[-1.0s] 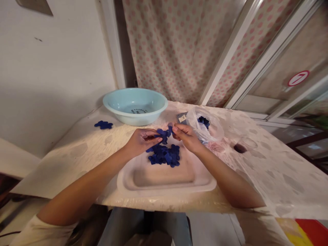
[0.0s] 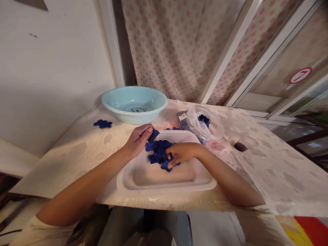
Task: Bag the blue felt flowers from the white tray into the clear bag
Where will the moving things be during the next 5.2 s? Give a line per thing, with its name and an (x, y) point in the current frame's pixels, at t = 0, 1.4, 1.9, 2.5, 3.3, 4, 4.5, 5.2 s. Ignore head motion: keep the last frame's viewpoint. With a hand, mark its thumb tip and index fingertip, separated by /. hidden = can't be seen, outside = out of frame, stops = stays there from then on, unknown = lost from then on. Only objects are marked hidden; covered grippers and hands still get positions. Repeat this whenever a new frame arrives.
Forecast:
small stack of blue felt flowers: (153, 135) (158, 138) (162, 136) (159, 153) (163, 132) (162, 134) (162, 135) (159, 133)
left hand: (153, 127)/(156, 138) (164, 140)/(162, 141) (162, 136)/(159, 143) (168, 160)/(165, 160) (169, 135)/(167, 124) (163, 134)/(159, 137) (163, 137)/(159, 135) (162, 133)/(158, 137)
right hand: (169, 170)/(172, 162) (166, 141)/(167, 140) (166, 136)/(172, 141) (181, 144)/(188, 145) (167, 132)/(168, 135) (167, 128)/(179, 134) (165, 135)/(165, 139) (168, 130)/(170, 131)

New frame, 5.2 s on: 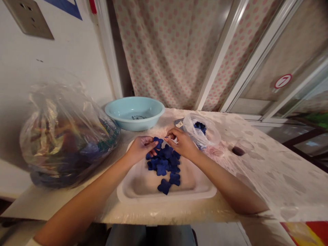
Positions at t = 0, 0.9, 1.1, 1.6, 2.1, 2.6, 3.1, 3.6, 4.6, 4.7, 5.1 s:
left hand: (160, 142)/(156, 146) (161, 142)/(158, 144) (161, 143)/(160, 140) (163, 146)/(160, 148) (159, 139)/(155, 136) (165, 153)/(166, 155) (165, 151)/(163, 158) (164, 146)/(161, 151) (163, 148)/(164, 153) stops
right hand: (166, 139)/(168, 140) (162, 146)/(172, 148) (161, 152)/(163, 144) (162, 150)/(166, 149) (165, 142)/(170, 147) (163, 150)/(169, 153) (165, 145)/(169, 150) (164, 144)/(165, 143) (162, 149)/(159, 148) (163, 147)/(160, 148) (163, 147)/(162, 149)

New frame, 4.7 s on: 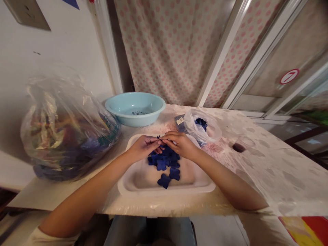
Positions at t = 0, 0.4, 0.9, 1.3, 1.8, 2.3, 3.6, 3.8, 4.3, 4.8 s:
small stack of blue felt flowers: (161, 141) (160, 142) (162, 139) (159, 136) (159, 137) (160, 150) hidden hidden hidden hidden
small stack of blue felt flowers: hidden hidden hidden hidden hidden (199, 122) (165, 140) (163, 143) (162, 140) (160, 139)
left hand: (163, 143)/(164, 148) (162, 142)/(163, 149) (162, 140)/(160, 144) (160, 136)/(156, 140) (161, 139)/(158, 125) (160, 137)/(162, 136) (164, 145)/(161, 150) (163, 146)/(160, 150) (161, 143)/(160, 147) (161, 142)/(160, 145)
right hand: (164, 142)/(160, 144) (164, 143)/(163, 144) (167, 134)/(171, 137) (178, 129)/(180, 133) (170, 130)/(168, 137) (201, 120)/(199, 122) (167, 143)/(173, 149) (165, 149)/(176, 150) (170, 139)/(179, 145) (170, 140)/(173, 143)

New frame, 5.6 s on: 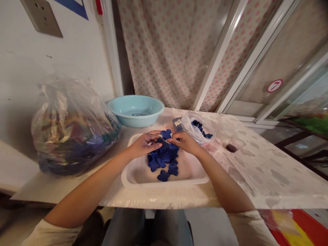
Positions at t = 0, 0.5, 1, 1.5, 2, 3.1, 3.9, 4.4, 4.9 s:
small stack of blue felt flowers: (166, 135) (161, 137) (159, 136) (164, 145) (165, 144) (164, 143) (163, 145) (163, 146) (163, 138)
left hand: (163, 145)/(166, 143) (160, 138)/(159, 141) (161, 138)/(159, 141) (164, 147)/(163, 146) (162, 144)/(159, 149) (163, 147)/(163, 145) (162, 148)/(164, 146) (160, 143)/(162, 144) (163, 141)/(164, 143)
right hand: (168, 140)/(179, 144) (169, 139)/(175, 144) (169, 140)/(171, 142) (168, 147)/(167, 148) (168, 147)/(182, 148) (168, 146)/(166, 146) (168, 147)/(163, 146) (167, 148)/(174, 148) (168, 145)/(165, 143)

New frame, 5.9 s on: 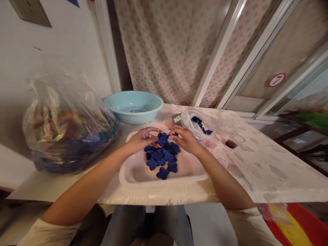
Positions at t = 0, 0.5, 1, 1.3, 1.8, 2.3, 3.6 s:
left hand: (162, 139)/(161, 133) (162, 145)/(164, 147) (164, 145)/(161, 149) (161, 137)/(158, 141) (162, 140)/(163, 145) (164, 147)/(161, 149) (161, 142)/(159, 150)
right hand: (169, 137)/(171, 139) (167, 142)/(171, 142) (169, 139)/(174, 140) (172, 136)/(172, 131) (167, 145)/(167, 144) (169, 137)/(175, 139) (171, 139)/(179, 144)

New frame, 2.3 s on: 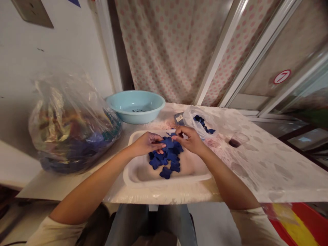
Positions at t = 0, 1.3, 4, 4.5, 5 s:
left hand: (167, 146)/(164, 149) (164, 142)/(162, 149) (165, 139)/(163, 145) stops

